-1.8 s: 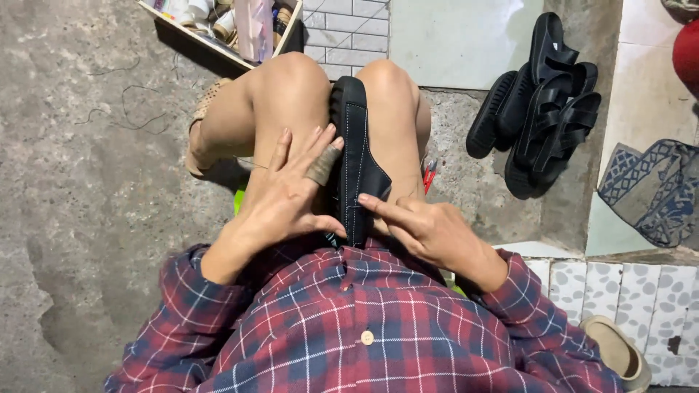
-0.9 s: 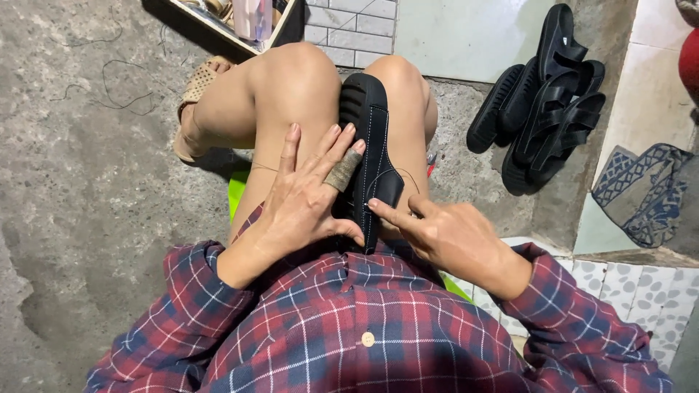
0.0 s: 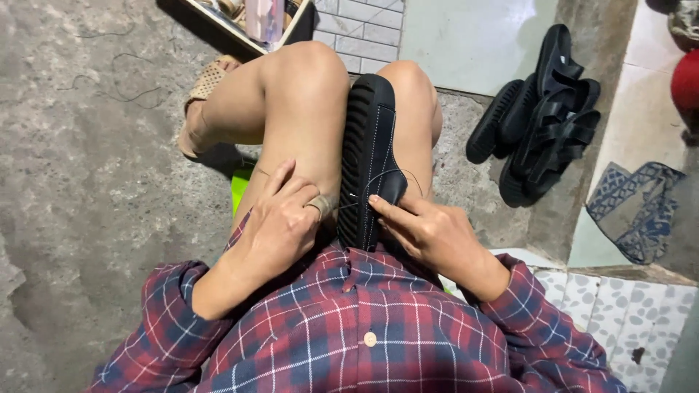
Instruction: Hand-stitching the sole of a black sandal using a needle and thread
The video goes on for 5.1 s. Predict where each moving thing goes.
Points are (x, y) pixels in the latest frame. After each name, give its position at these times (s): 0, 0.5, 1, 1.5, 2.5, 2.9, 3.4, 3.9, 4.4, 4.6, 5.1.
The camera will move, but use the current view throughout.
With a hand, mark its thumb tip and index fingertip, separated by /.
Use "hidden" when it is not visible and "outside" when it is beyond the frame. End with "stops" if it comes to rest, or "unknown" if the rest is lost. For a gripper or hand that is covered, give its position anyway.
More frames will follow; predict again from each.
wooden-handled stitching awl: hidden hidden (381, 205) (410, 184) (455, 153) (447, 160) (448, 163) (426, 191) (398, 228) (397, 225) (641, 269)
dark sewing thread: (328, 207) (270, 184) (345, 204) (405, 219) (405, 213) (407, 208) (405, 206) (409, 207) (405, 209) (404, 209) (416, 209)
left hand: (322, 216)/(315, 217) (345, 209)/(349, 207) (346, 205)/(334, 198) (308, 166)/(311, 166) (374, 209)/(371, 206) (368, 210)/(351, 223) (359, 237)/(360, 224) (357, 226)/(369, 220) (351, 220)/(365, 225) (353, 226)/(365, 224) (329, 222)/(291, 222)
right hand: (384, 220)/(370, 204) (392, 220)/(372, 204) (404, 222)/(377, 202) (470, 203)/(487, 153) (436, 144)/(438, 135) (434, 155)/(434, 142) (432, 160)/(441, 144) (449, 193)/(447, 166) (395, 242)/(384, 219) (393, 242)/(387, 218) (611, 295)/(659, 254)

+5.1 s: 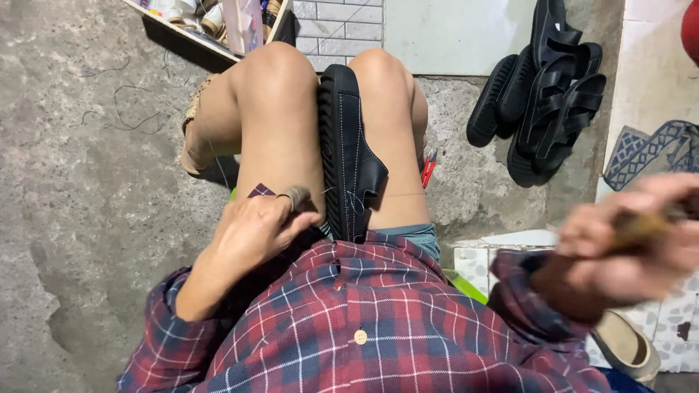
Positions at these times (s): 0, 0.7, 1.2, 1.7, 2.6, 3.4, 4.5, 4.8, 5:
wooden-handled stitching awl: (633, 227) (377, 203) (373, 178) hidden hidden hidden hidden (364, 186) (372, 188)
dark sewing thread: (399, 194) (344, 193) (340, 151) (294, 156) (252, 112) (252, 112) (252, 182) (335, 189) (377, 201)
left hand: (316, 217)/(279, 221) (313, 135)/(320, 169) (340, 17)/(327, 65) (248, 66)/(223, 77) (346, 215)/(313, 165) (346, 212)/(316, 166) (332, 191)/(322, 185) (337, 185)/(321, 175) (330, 188)/(314, 186)
right hand: (607, 259)/(648, 207) (360, 214)/(356, 205) (351, 197)/(359, 199) (387, 204)/(362, 175) (388, 206)/(356, 178) (368, 200)/(349, 181) (378, 199)/(354, 185) (390, 200)/(359, 182) (440, 208)/(400, 189)

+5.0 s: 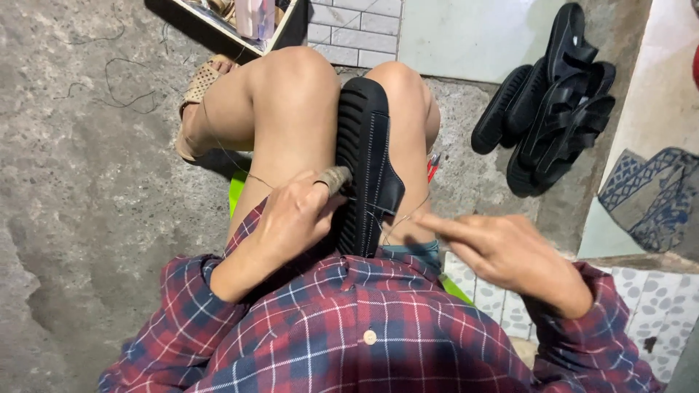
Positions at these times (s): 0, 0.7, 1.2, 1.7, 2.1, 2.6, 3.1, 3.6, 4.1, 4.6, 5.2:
wooden-handled stitching awl: (384, 210) (411, 218) (390, 229) (384, 220) (380, 212) (400, 201) (393, 219) (389, 221) hidden hidden hidden
dark sewing thread: (388, 224) (283, 181) (362, 216) (382, 215) (361, 209) (364, 166) (312, 170) (223, 126) (223, 126) (223, 126) (249, 199)
left hand: (340, 206)/(323, 203) (362, 217)/(361, 220) (343, 241)/(336, 238) (327, 233)/(305, 237) (331, 154)/(340, 183) (397, 43)/(371, 91) (286, 46)/(258, 74) (346, 231)/(320, 174) (360, 233)/(349, 139) (361, 231)/(317, 199) (339, 252)/(342, 249)
right hand: (452, 238)/(413, 215) (416, 232)/(411, 222) (398, 237)/(394, 234) (464, 216)/(454, 198) (381, 219)/(378, 211) (373, 216)/(375, 217) (401, 217)/(382, 188) (399, 220)/(369, 195) (395, 228)/(370, 198) (384, 215)/(363, 195) (385, 218)/(366, 201)

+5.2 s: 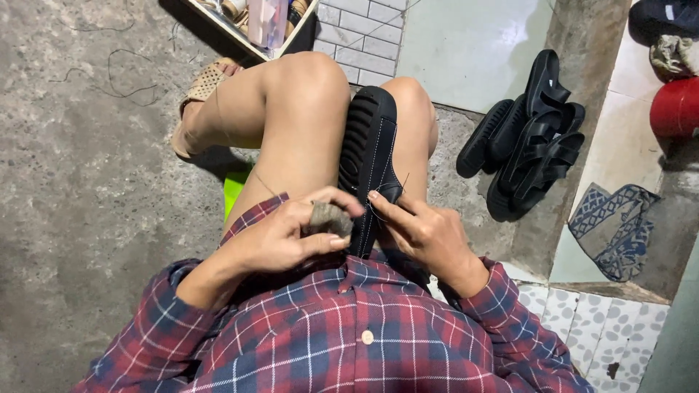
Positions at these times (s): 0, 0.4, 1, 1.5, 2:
wooden-handled stitching awl: hidden hidden (435, 235) (414, 230) (393, 227)
dark sewing thread: (265, 183) (276, 185) (387, 209) (307, 174) (294, 180)
left hand: (346, 243)/(348, 241) (346, 203)/(336, 199) (335, 191)/(319, 198) (375, 207)/(358, 216) (357, 218)/(333, 225)
right hand: (386, 220)/(370, 202) (388, 220)/(371, 202) (440, 239)/(426, 187) (434, 222)/(434, 200) (396, 236)/(404, 236)

